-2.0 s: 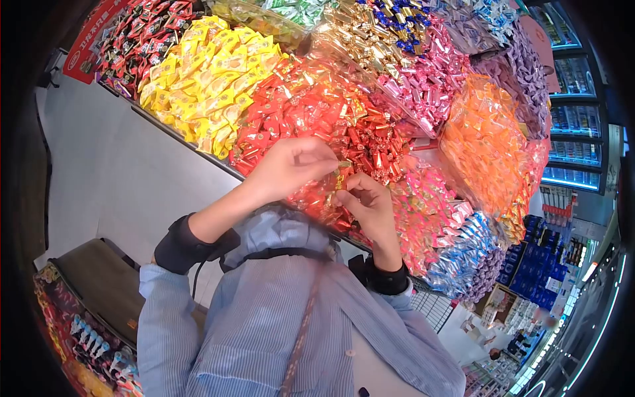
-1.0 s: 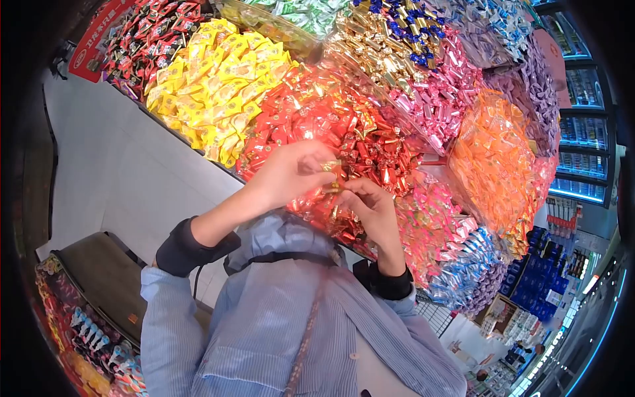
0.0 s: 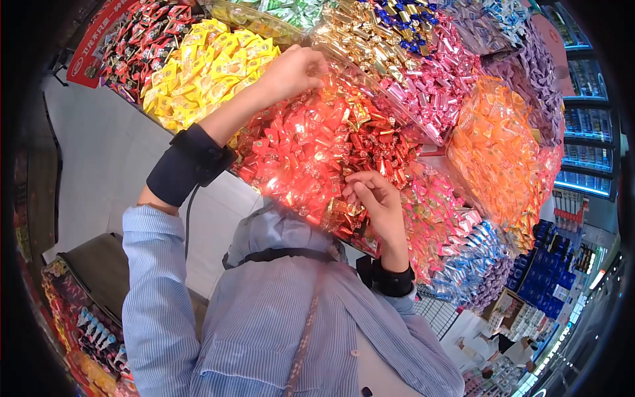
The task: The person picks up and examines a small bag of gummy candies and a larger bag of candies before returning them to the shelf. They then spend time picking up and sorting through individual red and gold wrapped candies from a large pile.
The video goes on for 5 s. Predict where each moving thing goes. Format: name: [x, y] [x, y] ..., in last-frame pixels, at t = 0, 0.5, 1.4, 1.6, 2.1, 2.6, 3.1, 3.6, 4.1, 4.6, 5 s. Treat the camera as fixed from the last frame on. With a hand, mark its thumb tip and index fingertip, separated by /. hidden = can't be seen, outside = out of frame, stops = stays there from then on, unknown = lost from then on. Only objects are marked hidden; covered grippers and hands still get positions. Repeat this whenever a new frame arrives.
gold and red wrapped candy: hidden hidden hidden hidden hidden [386, 133] [348, 179] [347, 184] [339, 181] [333, 80] hidden
left hand: [319, 83]/[320, 69] [319, 107]/[330, 96] [321, 102]/[328, 97] [319, 109]/[324, 106] [352, 110]/[363, 107] [361, 138]/[375, 125] [338, 182]/[348, 163] [337, 182]/[338, 178] [337, 190]/[340, 178] [327, 84]/[320, 77] [330, 74]/[324, 70]
right hand: [355, 185]/[347, 179] [355, 186]/[348, 181] [360, 189]/[353, 183] [362, 189]/[354, 184] [365, 189]/[358, 182] [385, 178]/[367, 174] [341, 196]/[345, 192] [339, 201]/[348, 210] [337, 196]/[340, 198] [354, 186]/[347, 180] [363, 183]/[357, 178]

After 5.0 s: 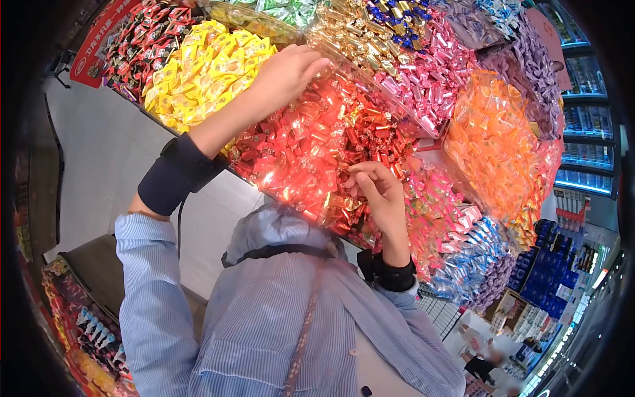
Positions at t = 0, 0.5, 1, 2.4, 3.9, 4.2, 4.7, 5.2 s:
red wrapped candy: hidden hidden hidden hidden [325, 158] [334, 181] [336, 181] [279, 166]
left hand: [323, 68]/[318, 66] [289, 171]/[295, 160] [300, 165]/[304, 152] [292, 173]/[296, 160] [310, 156]/[310, 150] [317, 170]/[317, 167] [316, 179]/[319, 172] [280, 167]/[278, 159]
right hand: [358, 175]/[351, 169] [367, 172]/[360, 167] [364, 174]/[358, 169] [399, 175]/[406, 174] [356, 184]/[364, 170] [339, 201]/[352, 172] [342, 195]/[348, 175] [392, 179]/[400, 175]

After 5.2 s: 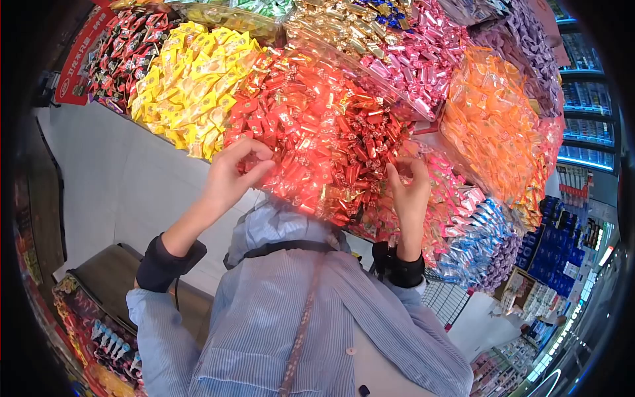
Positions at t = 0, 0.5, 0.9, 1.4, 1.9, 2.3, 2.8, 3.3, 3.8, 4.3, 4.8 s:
bright red wrapped candy: hidden hidden hidden [333, 159] [312, 157] [243, 112] hidden hidden hidden hidden hidden
dark red foil candy: hidden hidden hidden hidden hidden hidden hidden hidden [346, 163] [332, 187] [333, 182]
left hand: [269, 165]/[266, 156] [270, 163]/[268, 155] [302, 183]/[316, 172] [328, 167]/[328, 159] [306, 164]/[309, 155] [234, 125]/[231, 113] [239, 129]/[237, 115] [275, 160]/[277, 147] [294, 179]/[297, 161] [319, 198]/[326, 177] [311, 193]/[320, 169]
right hand: [389, 167]/[396, 162] [382, 169]/[394, 169] [383, 166]/[394, 166] [383, 164]/[390, 164] [378, 162]/[381, 162] [370, 162]/[373, 161] [372, 163]/[375, 161] [337, 181]/[342, 169] [348, 172]/[354, 160] [339, 200]/[346, 183] [335, 191]/[340, 176]

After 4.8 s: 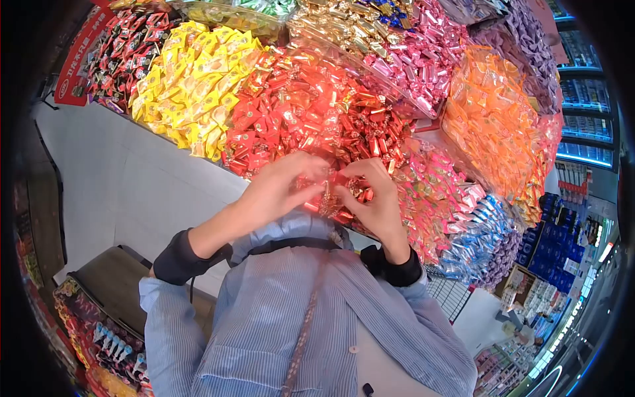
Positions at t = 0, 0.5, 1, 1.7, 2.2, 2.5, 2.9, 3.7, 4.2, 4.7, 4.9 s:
dark red foil candy: [338, 180] [387, 157] hidden hidden hidden hidden hidden hidden hidden hidden hidden
gold and red wrapped candy: hidden hidden hidden hidden hidden hidden hidden [355, 176] [352, 179] [340, 125] [303, 59]
left hand: [317, 190]/[326, 167] [291, 174]/[294, 153] [305, 168]/[313, 155] [359, 142]/[369, 135] [345, 152]/[351, 142] [329, 193]/[334, 179] [332, 193]/[340, 179] [349, 172]/[349, 175] [352, 165]/[344, 179] [324, 112]/[321, 119] [290, 53]/[286, 59]
right hand: [340, 188]/[346, 173] [384, 156]/[394, 149] [376, 163]/[382, 155] [401, 164]/[404, 159] [398, 163]/[400, 158] [391, 164]/[393, 158] [389, 164]/[392, 158] [367, 175]/[366, 169] [348, 194]/[356, 192] [364, 176]/[362, 171] [369, 174]/[365, 168]

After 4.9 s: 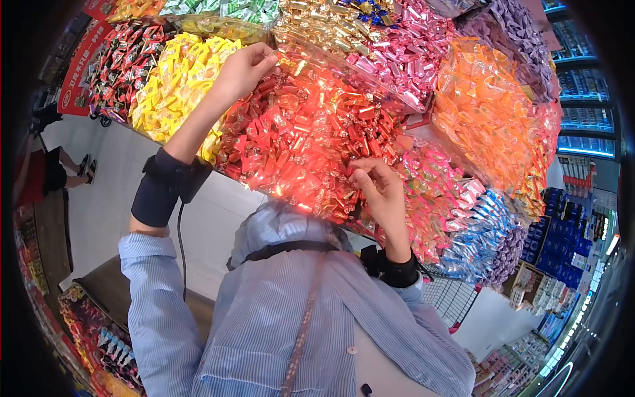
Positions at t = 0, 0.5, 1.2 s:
left hand: [276, 58]/[273, 64] [281, 67]/[268, 61] [275, 172]/[274, 163]
right hand: [357, 171]/[353, 166] [360, 170]/[356, 165] [313, 193]/[307, 183]

